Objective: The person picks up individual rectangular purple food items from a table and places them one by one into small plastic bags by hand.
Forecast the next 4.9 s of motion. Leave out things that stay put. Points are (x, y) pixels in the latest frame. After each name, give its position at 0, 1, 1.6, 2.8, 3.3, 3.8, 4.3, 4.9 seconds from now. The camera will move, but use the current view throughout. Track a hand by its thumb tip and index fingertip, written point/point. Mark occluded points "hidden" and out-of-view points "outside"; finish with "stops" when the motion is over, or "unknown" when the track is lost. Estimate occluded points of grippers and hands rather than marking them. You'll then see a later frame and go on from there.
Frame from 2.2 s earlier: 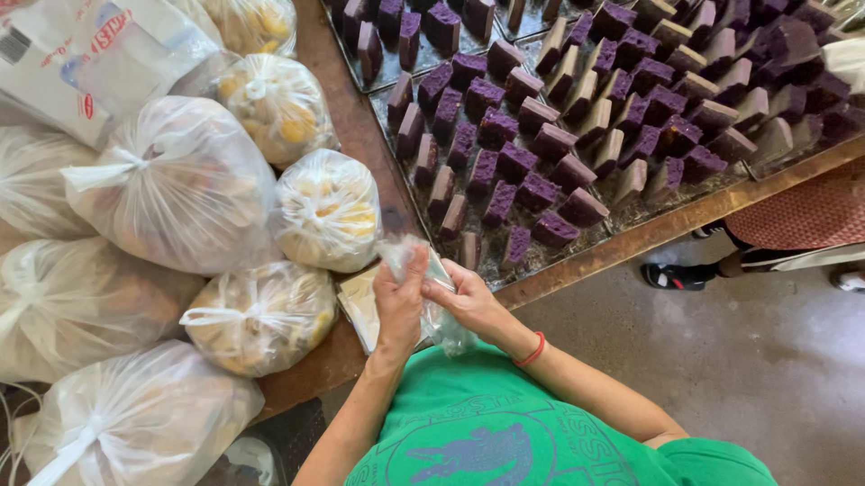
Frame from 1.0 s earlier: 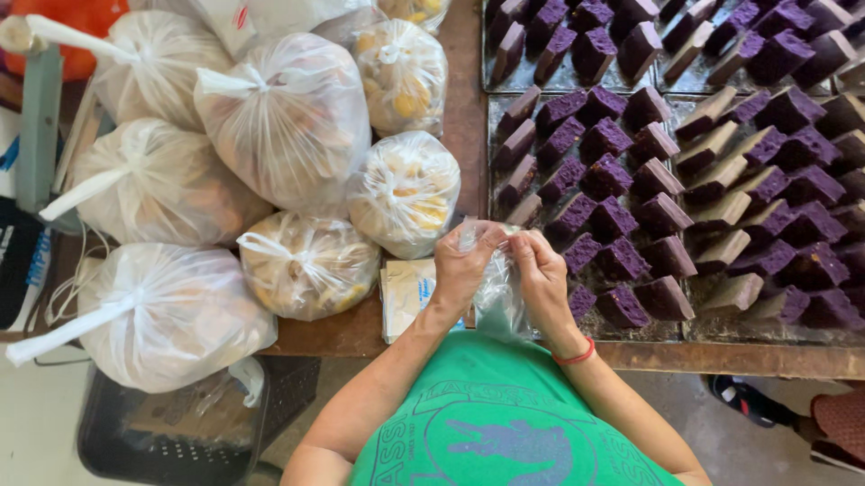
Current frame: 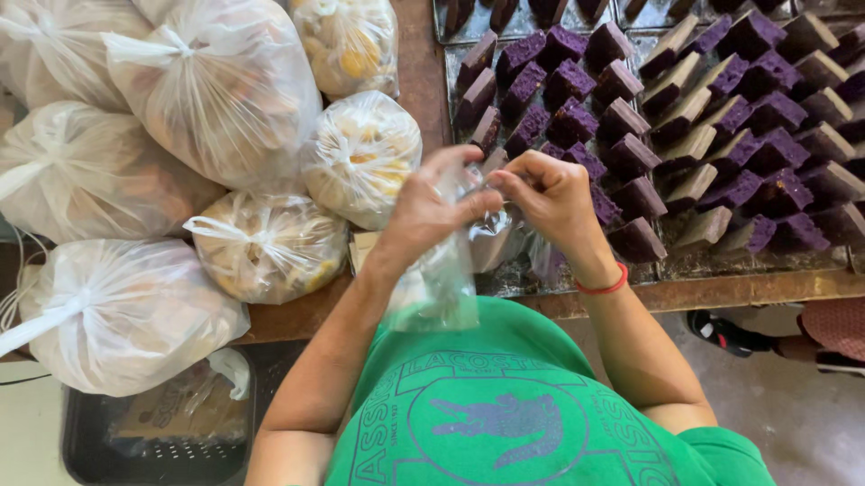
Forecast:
bunch of clear plastic bags: (435, 270) (423, 245) (389, 245) (424, 206) (428, 205) (449, 223) (450, 217) (430, 226)
purple cake slice: (474, 97) (474, 97) (477, 95) (490, 109) (500, 96) (509, 101) (491, 122) (493, 128)
small clear plastic bag: (495, 229) (468, 209) (408, 179) (460, 125) (462, 125) (486, 151) (469, 129) (477, 141)
left hand: (487, 199)/(472, 164) (441, 189)/(441, 190) (410, 192)/(405, 155) (457, 137)/(457, 78) (454, 133)/(451, 73) (476, 163)/(468, 104) (472, 146)/(468, 87) (465, 152)/(467, 126)
right hand: (498, 176)/(502, 180) (491, 174)/(493, 170) (467, 96)/(490, 56) (490, 128)/(509, 82) (497, 120)/(526, 78) (505, 108)/(534, 85) (498, 141)/(519, 107) (492, 147)/(505, 112)

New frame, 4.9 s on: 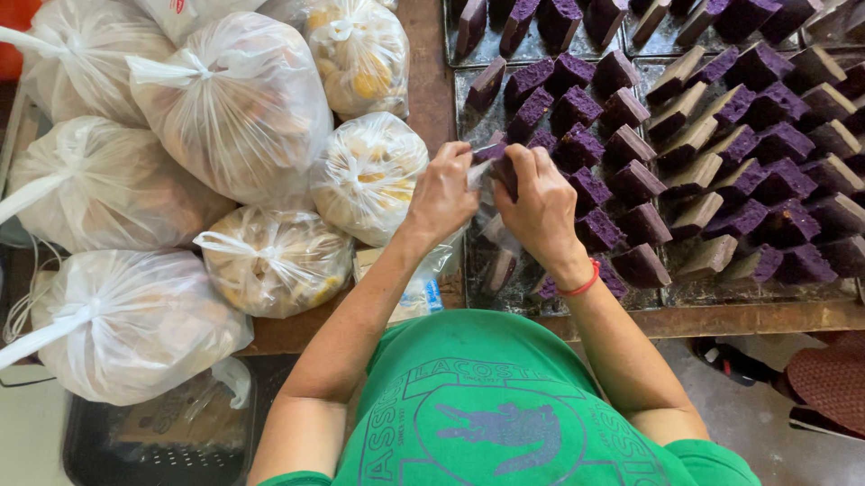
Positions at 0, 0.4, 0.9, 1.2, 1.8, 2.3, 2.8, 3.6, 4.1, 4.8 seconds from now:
bunch of clear plastic bags: (435, 254) (462, 246) (452, 236) (439, 222) (424, 212) (427, 199) (464, 246) (407, 206) (402, 210) (416, 252)
purple cake slice: (497, 162) (502, 175) (483, 171) (480, 164) (504, 176) (494, 146) (510, 148) (501, 203) (499, 163) (483, 227)
small clear plastic bag: (482, 173) (491, 172) (480, 164) (480, 149) (496, 164) (516, 147) (526, 149) (501, 175) (495, 155) (481, 217)
left hand: (470, 183)/(473, 158) (485, 184)/(497, 136) (461, 175)/(477, 124) (452, 162)/(467, 109) (491, 147)/(495, 149) (437, 129)/(433, 106) (474, 176)/(471, 170) (475, 143)/(471, 126) (455, 134)/(458, 131) (466, 185)/(467, 174)
right hand: (497, 180)/(509, 148) (499, 181)/(512, 154) (510, 181)/(479, 153) (519, 172)/(510, 145) (482, 200)/(482, 160) (505, 162)/(518, 144) (528, 163)/(527, 155) (528, 131)/(528, 140) (519, 145)/(520, 142) (482, 171)/(474, 169)

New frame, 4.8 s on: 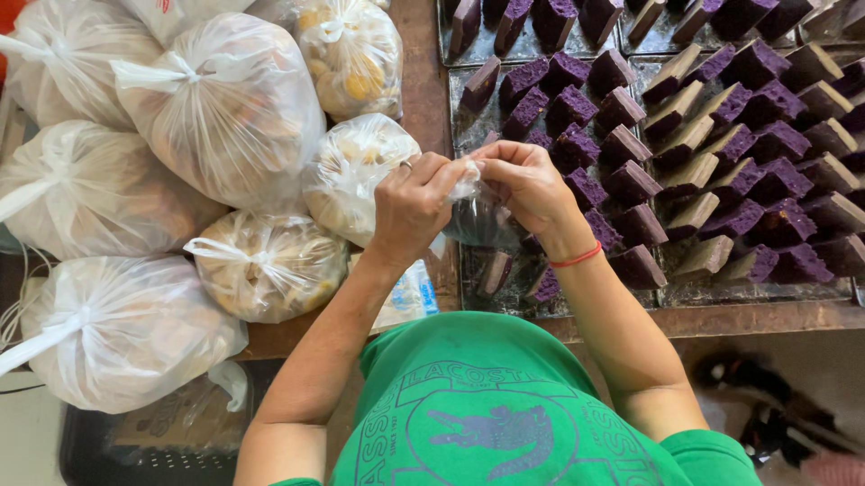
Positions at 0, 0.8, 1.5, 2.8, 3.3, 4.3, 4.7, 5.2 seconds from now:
bunch of clear plastic bags: (412, 243) (460, 255) (447, 230) (437, 271) (445, 278) (404, 279) (408, 272) (424, 269)
purple cake slice: (480, 219) (457, 197) (430, 116) stops
purple cake slice: hidden hidden hidden (484, 156) (484, 156) (484, 156) (489, 145) (465, 182)
small clear plastic bag: (478, 208) (455, 192) (430, 112) stops
small clear plastic bag: hidden hidden hidden (492, 222) (486, 243) (443, 219) (445, 205) (452, 181)
left hand: (463, 176)/(465, 165) (423, 167)/(424, 167) (416, 132)/(412, 130) (448, 176)/(453, 191) (450, 200)/(456, 203) (412, 230)/(431, 214) (431, 204)/(444, 191) (453, 184)/(458, 142)
right hand: (480, 163)/(472, 161) (478, 163)/(476, 167) (442, 169)/(437, 171) (500, 156)/(503, 151) (474, 205)/(482, 204) (470, 204)/(479, 204) (495, 141)/(512, 123) (471, 199)/(469, 165)

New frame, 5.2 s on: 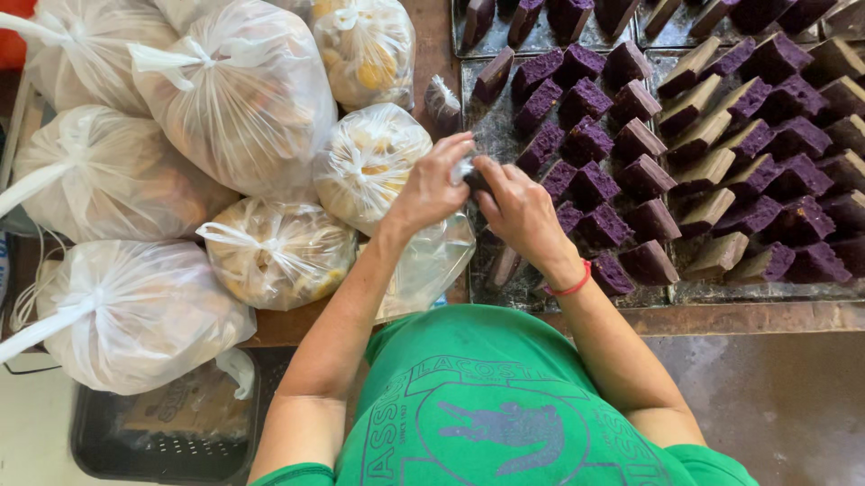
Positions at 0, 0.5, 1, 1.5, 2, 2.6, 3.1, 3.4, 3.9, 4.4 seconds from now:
bunch of clear plastic bags: (430, 263) (446, 267) (401, 237) (416, 247) (405, 283) (419, 281) (405, 291) (403, 285) (403, 242) (436, 232)
purple cake slice: (477, 177) (490, 183) (463, 202) (476, 199) (473, 228) (445, 224) (430, 226) (436, 219) (436, 219) hidden
small clear plastic bag: (464, 175) (479, 179) (466, 182) (472, 191) (470, 221) (444, 218) (430, 221) (435, 215) (435, 215) hidden
left hand: (462, 178)/(470, 136) (475, 198)/(490, 138) (447, 172)/(447, 139) (443, 159)/(443, 154) (464, 207)/(457, 216) (440, 206)/(443, 203) (415, 214)/(411, 213) (409, 223)/(404, 217) (395, 182)/(381, 165) (434, 163)/(429, 156)
right hand: (481, 194)/(480, 160) (473, 185)/(479, 165) (498, 169)/(492, 172) (510, 160)/(509, 155) (461, 181)/(457, 177) (450, 207)/(446, 199) (448, 195)/(449, 193) (404, 151)/(428, 123) (411, 149)/(418, 123) (451, 168)/(446, 173)

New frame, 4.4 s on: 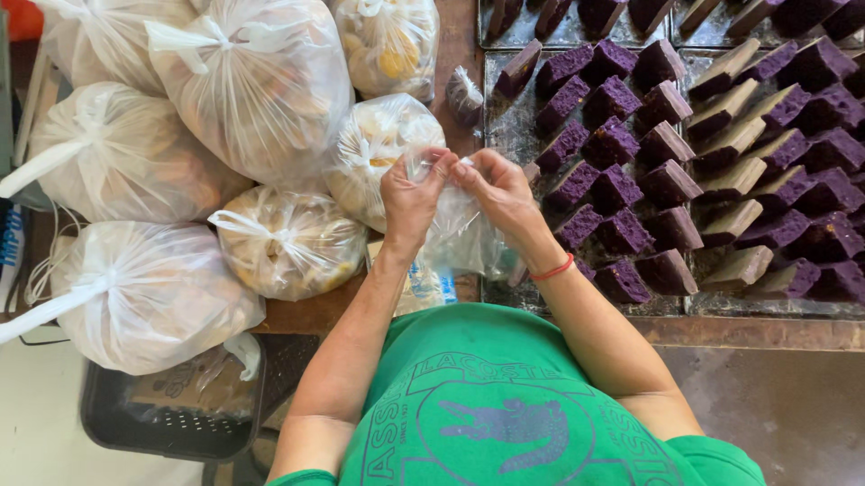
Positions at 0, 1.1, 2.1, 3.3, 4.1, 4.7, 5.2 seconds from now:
bunch of clear plastic bags: (449, 229) (436, 274) (451, 272) (412, 256) (464, 263) (475, 256) (427, 247)
purple cake slice: hidden hidden hidden (520, 225) (530, 183) (524, 179) (503, 166)
small clear plastic bag: (480, 229) (506, 237) (505, 226) (451, 202) (511, 182) (502, 182) (498, 150)
left hand: (450, 160)/(445, 153) (484, 196)/(477, 182) (480, 197)/(479, 200) (423, 194)/(436, 182) (497, 197)/(513, 150) (499, 195)/(516, 134) (471, 166)/(484, 110)
right hand: (467, 166)/(462, 170) (504, 172)/(506, 178) (510, 181)/(521, 174) (531, 236)/(509, 226) (525, 195)/(543, 181) (506, 177)/(519, 159) (524, 164)/(540, 164)

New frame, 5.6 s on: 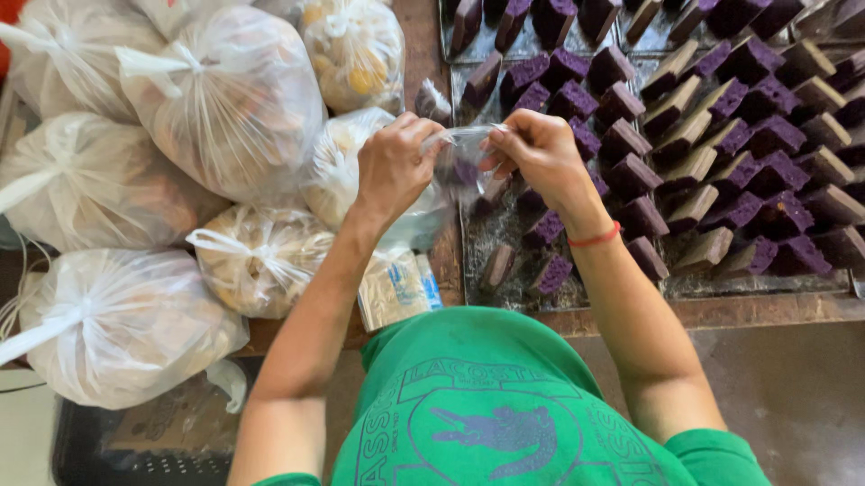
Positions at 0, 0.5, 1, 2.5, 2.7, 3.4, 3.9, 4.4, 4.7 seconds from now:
bunch of clear plastic bags: (412, 219) (418, 208) (459, 250) (401, 214) (457, 269) (410, 286) (444, 261) (416, 261) (422, 237)
purple cake slice: (468, 175) (477, 166) (498, 148) (464, 168) (471, 127) (475, 218) (464, 208) (448, 200) (439, 161)
small clear plastic bag: (468, 159) (482, 153) (529, 145) (466, 146) (471, 130) (473, 212) (462, 199) (445, 187) (439, 155)
left hand: (449, 144)/(442, 139) (503, 124)/(497, 116) (473, 160)/(466, 147) (442, 133)/(438, 128) (442, 182)/(443, 172) (460, 188)/(468, 204) (453, 173)/(456, 175) (417, 164)/(412, 161) (408, 190)/(384, 155)
right hand: (491, 130)/(494, 146) (452, 186)/(460, 139) (514, 143)/(516, 122) (491, 127)/(494, 139) (516, 169)/(513, 173) (464, 169)/(461, 167) (453, 187)/(450, 173) (470, 166)/(465, 166) (459, 148)/(462, 152)

